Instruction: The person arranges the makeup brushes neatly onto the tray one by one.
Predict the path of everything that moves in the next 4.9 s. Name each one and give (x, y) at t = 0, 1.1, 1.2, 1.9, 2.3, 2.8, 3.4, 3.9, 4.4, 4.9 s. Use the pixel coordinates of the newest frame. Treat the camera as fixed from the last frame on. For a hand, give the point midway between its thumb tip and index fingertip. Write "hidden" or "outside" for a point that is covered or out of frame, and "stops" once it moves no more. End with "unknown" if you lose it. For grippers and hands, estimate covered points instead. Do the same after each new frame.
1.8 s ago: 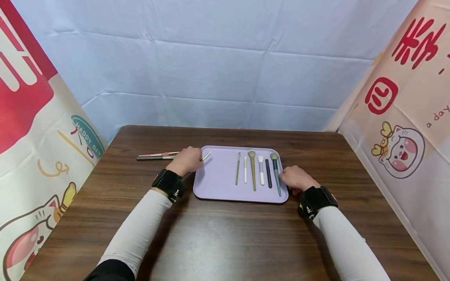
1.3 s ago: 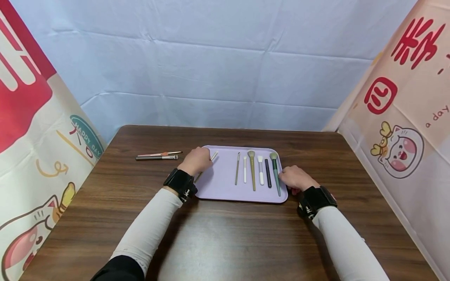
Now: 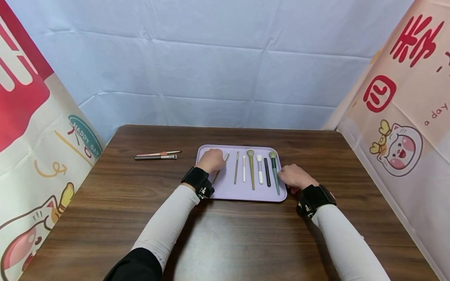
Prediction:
slim olive brush with pale tip: (221, 169) (229, 170) stops
left hand: (226, 164) (234, 164) (235, 164) (237, 164) (238, 164) (233, 155) (224, 151) (214, 150) (205, 151) (193, 151)

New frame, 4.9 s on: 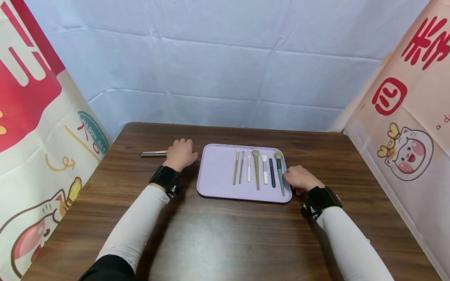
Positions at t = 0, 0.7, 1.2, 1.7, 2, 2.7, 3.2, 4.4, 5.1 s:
dark gray brush with silver ferrule: (160, 155) (160, 155) (160, 155) (160, 155) (160, 155) (167, 155) (164, 157) (181, 152) (199, 151)
left hand: (199, 150) (186, 150) (177, 154) (172, 155) (171, 154) (170, 154) (171, 158) (186, 154) (200, 153)

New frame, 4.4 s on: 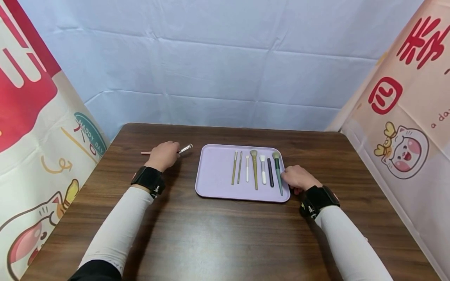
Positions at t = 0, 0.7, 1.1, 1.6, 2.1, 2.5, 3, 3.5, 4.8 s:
dark gray brush with silver ferrule: (179, 152) (195, 151) (207, 152) (217, 156) (219, 165) (221, 167) (224, 168) stops
left hand: (184, 155) (198, 154) (210, 154) (220, 157) (225, 159) (228, 162) (230, 163) (232, 161) (231, 153)

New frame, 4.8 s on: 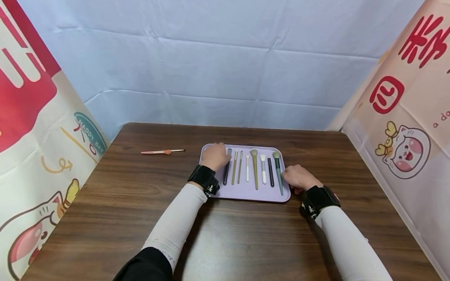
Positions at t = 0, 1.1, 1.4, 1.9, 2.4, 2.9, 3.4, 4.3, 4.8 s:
left hand: (231, 153) (208, 148) (200, 149) (184, 150) (171, 153) (166, 152) stops

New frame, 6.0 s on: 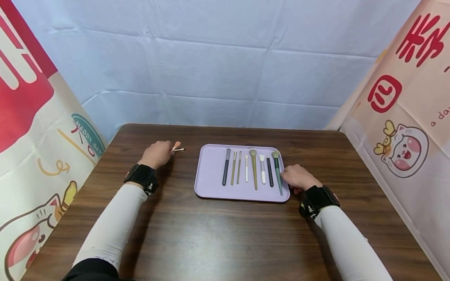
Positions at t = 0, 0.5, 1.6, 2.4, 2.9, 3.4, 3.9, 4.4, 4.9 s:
pink brush with orange bristles: (172, 150) (182, 150) (208, 150) (213, 165) (216, 169) (217, 170) (218, 170) (218, 167) (218, 167)
left hand: (177, 153) (188, 152) (213, 155) (223, 161) (224, 164) (224, 166) (225, 166) (224, 163) (211, 148)

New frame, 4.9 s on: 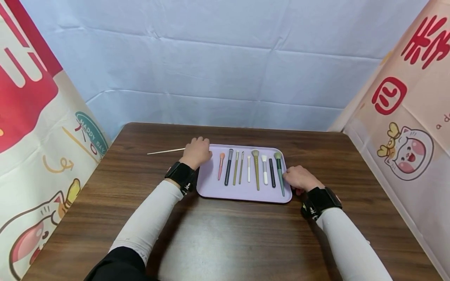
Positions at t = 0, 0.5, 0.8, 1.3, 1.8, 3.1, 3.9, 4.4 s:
long thin white brush with dark tip: (167, 151) (167, 151) (167, 151) (167, 151) (167, 151) (171, 150) (178, 151) (185, 155)
left hand: (214, 148) (197, 147) (189, 147) (178, 149) (175, 150) (175, 151) (184, 150) (190, 153)

